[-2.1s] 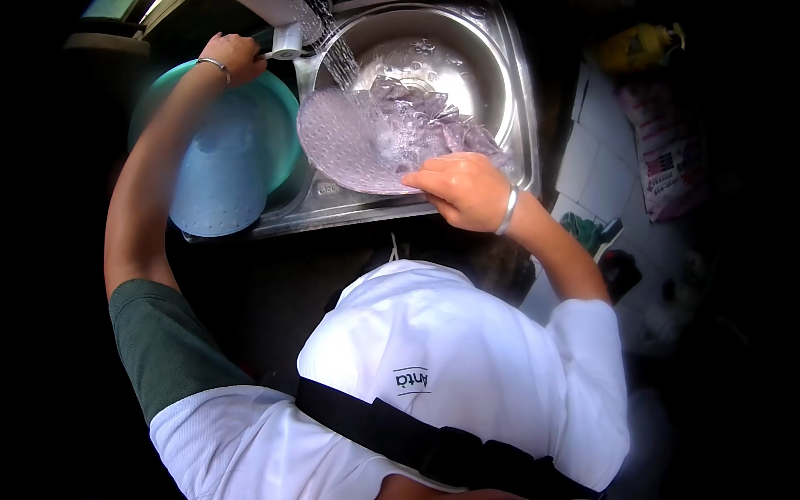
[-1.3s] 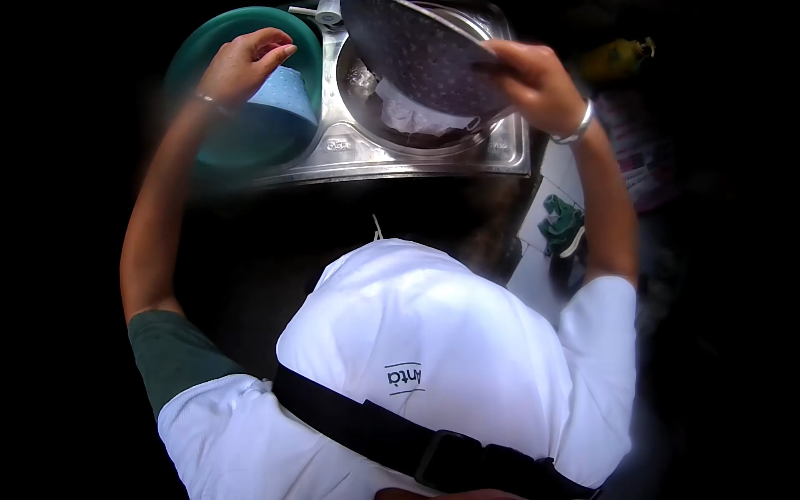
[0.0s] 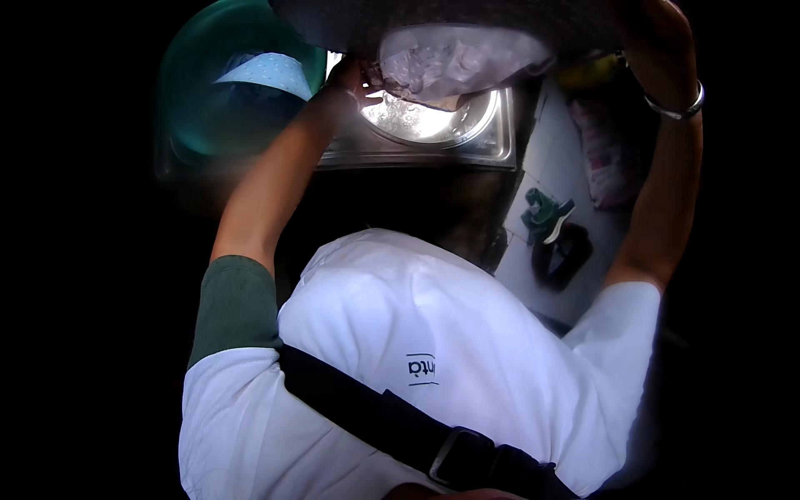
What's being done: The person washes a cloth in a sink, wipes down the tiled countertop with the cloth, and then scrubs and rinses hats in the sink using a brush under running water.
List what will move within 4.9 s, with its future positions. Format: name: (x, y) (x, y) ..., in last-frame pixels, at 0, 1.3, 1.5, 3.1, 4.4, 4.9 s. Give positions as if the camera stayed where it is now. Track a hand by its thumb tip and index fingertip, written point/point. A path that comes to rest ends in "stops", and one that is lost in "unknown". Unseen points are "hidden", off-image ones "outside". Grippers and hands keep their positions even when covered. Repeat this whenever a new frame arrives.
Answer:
lilac patterned sun hat: (456, 44) (484, 60) (474, 69) (477, 50) hidden outside
light blue sun hat: (265, 85) (265, 85) (265, 85) (265, 85) hidden (250, 112)
left hand: (363, 51)/(377, 59) (364, 37)/(396, 28) (375, 39)/(405, 35) (407, 14)/(443, 16) unknown
right hand: outside (620, 110)/(624, 77) (608, 109)/(610, 80) (602, 99)/(608, 61) unknown

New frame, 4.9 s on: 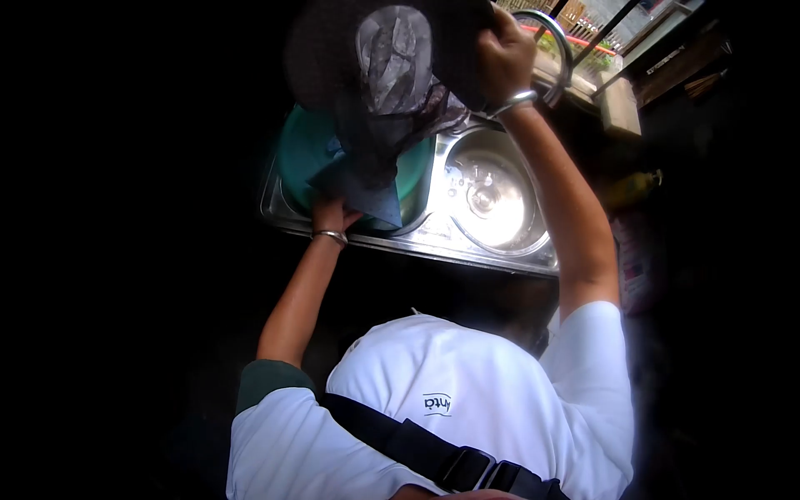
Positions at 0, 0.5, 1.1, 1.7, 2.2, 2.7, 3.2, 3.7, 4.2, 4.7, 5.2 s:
lilac patterned sun hat: (388, 62) (374, 66) (346, 181) (349, 164) (350, 166) (417, 109) stops
light blue sun hat: (362, 190) (354, 193) (341, 211) (363, 206) (366, 206) (382, 151) stops
dark gray baseball cap: (582, 360) (582, 360) (582, 360) (582, 360) (582, 360) (582, 360) (582, 360) (598, 363) (634, 352) (535, 197) (474, 201)
left hand: (343, 190)/(340, 182) (342, 197)/(336, 189) (336, 205)/(334, 195) (345, 202)/(354, 188) (347, 196)/(349, 187) (358, 210)/(359, 203) (439, 217)/(439, 212) (402, 218)/(404, 213) (398, 221)/(400, 216) (414, 228)/(420, 226) (431, 235)/(435, 234)
right hand: (485, 27)/(480, 5) (471, 34)/(463, 1) (400, 216)/(386, 194) (401, 203)/(391, 183) (397, 201)/(390, 181) (536, 273)/(542, 259) (614, 329)/(619, 328) (595, 361)/(605, 352) (676, 345)/(678, 341) (583, 168)/(574, 168) (486, 200)/(485, 181)

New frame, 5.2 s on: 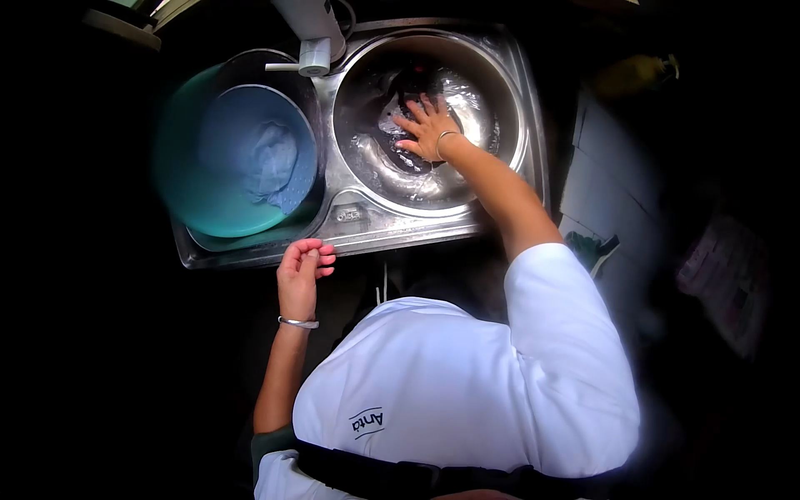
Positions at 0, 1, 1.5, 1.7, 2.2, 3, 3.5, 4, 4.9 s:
dark gray baseball cap: (415, 115) (450, 121) (405, 137) (395, 174) (361, 173) (402, 213) (395, 212) (407, 205) (431, 192)
left hand: (313, 248)/(319, 242) (345, 224)/(350, 217) (375, 154)/(358, 149) (371, 173)/(375, 177) (337, 217)/(341, 200) (388, 253)/(389, 221) (380, 246)/(380, 219) (406, 228)/(405, 206) (411, 270)/(455, 241)
right hand: (399, 143)/(397, 115) (475, 101)/(466, 100) (398, 184)/(397, 161) (373, 229)/(375, 212) (466, 124)/(412, 132) (433, 112)/(390, 134) (417, 133)/(401, 126) (426, 109)/(417, 135) (472, 104)/(432, 122)

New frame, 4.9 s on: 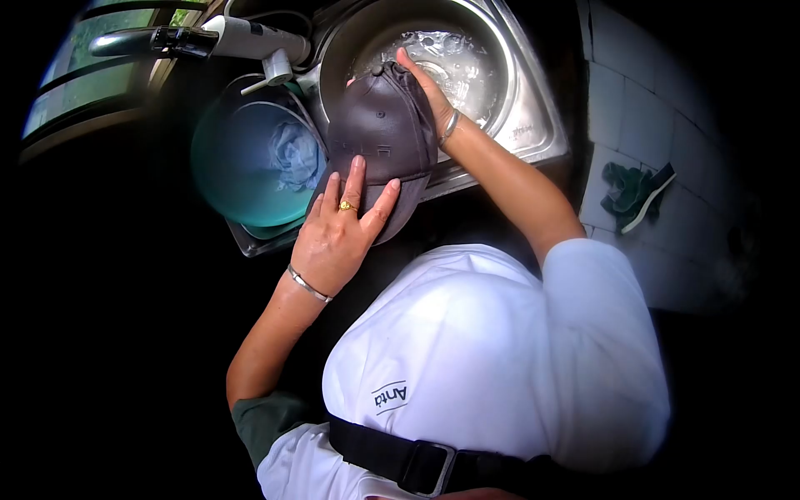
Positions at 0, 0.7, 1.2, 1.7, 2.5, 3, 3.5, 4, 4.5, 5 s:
lilac patterned sun hat: (250, 92) (250, 92) (250, 92) (250, 92) (250, 92) (250, 92) (250, 92) (247, 92) (250, 135) (230, 160)
light blue sun hat: (275, 150) (275, 150) (275, 150) (275, 150) (275, 150) (275, 150) (275, 150) (275, 150) (248, 212) (238, 234)
dark gray baseball cap: (379, 144) (379, 146) (376, 151) (266, 198) (262, 240) (233, 274) (241, 242) (268, 183) (250, 192) (226, 217)
round metal drain stopper: (425, 83) (425, 83) (425, 83) (407, 88) (396, 97) (621, 76) (619, 88) (617, 100) stops
left hand: (360, 217)/(393, 182) (360, 206)/(397, 174) (353, 205)/(388, 168) (254, 270)/(235, 243) (249, 315)/(236, 296) (228, 321)/(209, 302) (212, 241)/(214, 234) (249, 144)/(253, 134) (236, 161)/(237, 155) (203, 191)/(184, 192)
right hand: (401, 51)/(366, 84) (376, 64)/(366, 63) (373, 61)/(374, 80) (413, 94)/(415, 81) (400, 104)/(404, 85) (619, 79)/(631, 77) (530, 37)/(534, 28) (277, 122)/(284, 102) (250, 172)/(264, 134) (223, 176)/(216, 163)

